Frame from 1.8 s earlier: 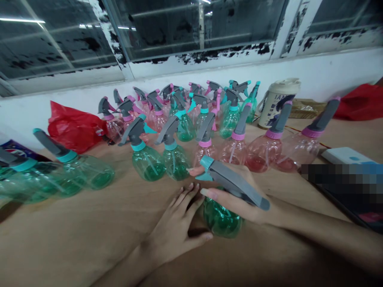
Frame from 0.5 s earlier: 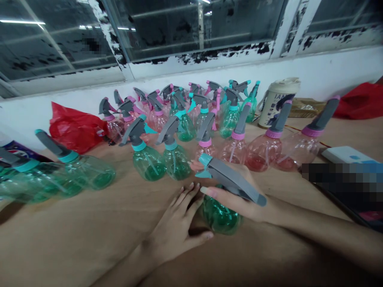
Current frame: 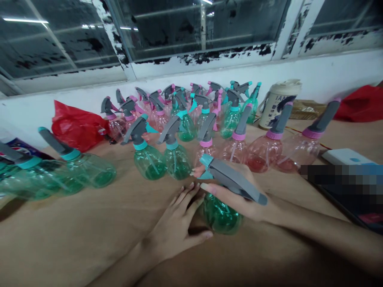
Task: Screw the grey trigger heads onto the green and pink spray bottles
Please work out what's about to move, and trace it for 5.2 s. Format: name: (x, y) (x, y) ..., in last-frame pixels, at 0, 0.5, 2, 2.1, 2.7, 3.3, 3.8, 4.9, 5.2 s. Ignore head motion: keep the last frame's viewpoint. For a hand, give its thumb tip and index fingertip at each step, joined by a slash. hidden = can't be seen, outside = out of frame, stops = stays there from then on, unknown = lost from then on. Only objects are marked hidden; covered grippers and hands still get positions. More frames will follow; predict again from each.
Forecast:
green spray bottle with grey trigger: (223, 206) (227, 211) (116, 180) (116, 177) (119, 166) stops
green spray bottle with grey trigger: (148, 159) (148, 159) (148, 159) (148, 159) (148, 170) (141, 226) (191, 214) (212, 208) (210, 207)
left hand: (209, 235)/(205, 195) (209, 235)/(206, 193) (117, 194)/(103, 175) unknown
right hand: (207, 189)/(201, 186) (207, 195)/(202, 185) (112, 150)/(115, 128) (130, 150)/(130, 126) (135, 152)/(137, 147) (105, 221)/(115, 222) (215, 208)/(188, 165) (190, 192)/(178, 186) (188, 192)/(183, 191)

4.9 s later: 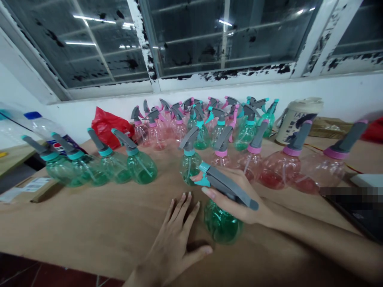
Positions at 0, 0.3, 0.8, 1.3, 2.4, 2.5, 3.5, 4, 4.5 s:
green spray bottle with grey trigger: (223, 214) (222, 209) (221, 207) stops
left hand: (207, 250)/(200, 203) (206, 248)/(200, 202) (207, 246)/(200, 200) (205, 243)/(200, 202) stops
right hand: (206, 193)/(196, 186) (204, 192)/(199, 191) (204, 193)/(201, 191) (205, 193)/(194, 179) (203, 196)/(197, 185) (203, 198)/(195, 180) (204, 197)/(195, 182) (205, 194)/(206, 196) (204, 198)/(197, 184)

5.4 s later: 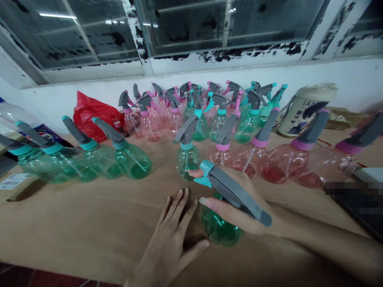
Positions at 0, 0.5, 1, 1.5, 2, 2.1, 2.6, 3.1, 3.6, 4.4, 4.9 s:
green spray bottle with grey trigger: (222, 217) (221, 216) (222, 216) (222, 216) (222, 216) (222, 217) (224, 217) (224, 217) (188, 216) (157, 167) (156, 162)
green spray bottle with grey trigger: (189, 159) (189, 159) (189, 159) (189, 159) (189, 159) (189, 159) (189, 159) (189, 159) (189, 159) (189, 159) (177, 165)
right hand: (205, 203)/(196, 187) (207, 198)/(204, 198) (203, 204)/(191, 180) (204, 204)/(191, 178) (203, 205)/(190, 180) (203, 202)/(193, 185) (202, 201)/(195, 186) (203, 200)/(194, 175) (154, 206)/(155, 176) (179, 151)/(193, 115) (166, 148)/(190, 125)

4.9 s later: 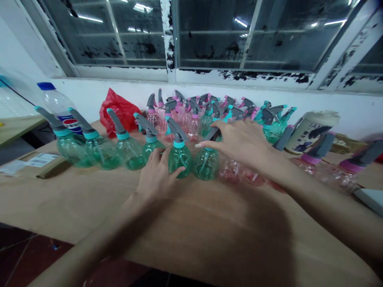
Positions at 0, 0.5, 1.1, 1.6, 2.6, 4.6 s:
green spray bottle with grey trigger: (206, 159) (208, 171) (216, 200) (236, 209) (242, 204) (248, 203)
left hand: (182, 166)/(173, 146) (186, 190)/(180, 170) (223, 220)/(213, 182) (251, 240)/(232, 196) (215, 225)/(216, 192) (217, 216)/(215, 195)
right hand: (197, 144)/(215, 129) (199, 139)/(215, 140) (225, 182)/(206, 157) (271, 234)/(245, 169) (241, 186)/(225, 168) (247, 185)/(234, 171)

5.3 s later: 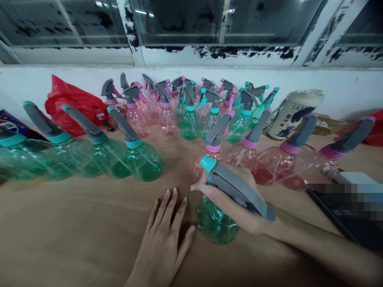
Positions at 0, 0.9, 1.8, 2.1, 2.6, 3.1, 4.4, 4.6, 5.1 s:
right hand: (202, 192)/(201, 194) (201, 198)/(187, 185) (212, 200)/(196, 199) (212, 202)/(207, 202) (209, 201)/(201, 202) (209, 199)/(189, 187) (200, 194)/(190, 173) (201, 192)/(190, 173) (201, 193)/(191, 177)

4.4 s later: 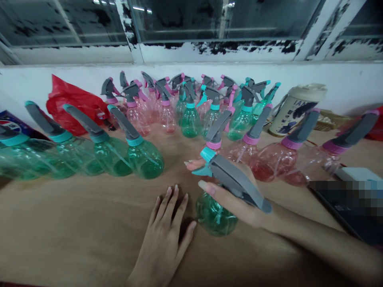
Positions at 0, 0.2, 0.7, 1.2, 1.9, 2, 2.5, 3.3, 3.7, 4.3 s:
green spray bottle with grey trigger: (217, 208) (217, 208) (217, 208) (217, 208) (217, 209) (217, 209) (217, 209) (218, 212) (218, 214) (201, 207)
left hand: (190, 221)/(188, 197) (189, 222)/(187, 197) (189, 221)/(188, 197) (190, 221)/(188, 197) (190, 222)/(187, 197) (190, 221)/(187, 197) (190, 221)/(187, 197) (190, 222)/(187, 196) (191, 221)/(188, 197) (186, 229)/(182, 204)
right hand: (200, 189)/(191, 169) (202, 188)/(191, 169) (202, 189)/(191, 174) (201, 184)/(204, 189) (201, 189)/(193, 173) (201, 188)/(193, 176) (201, 185)/(195, 180) (198, 193)/(191, 174) (200, 213)/(200, 196) (207, 211)/(211, 183)

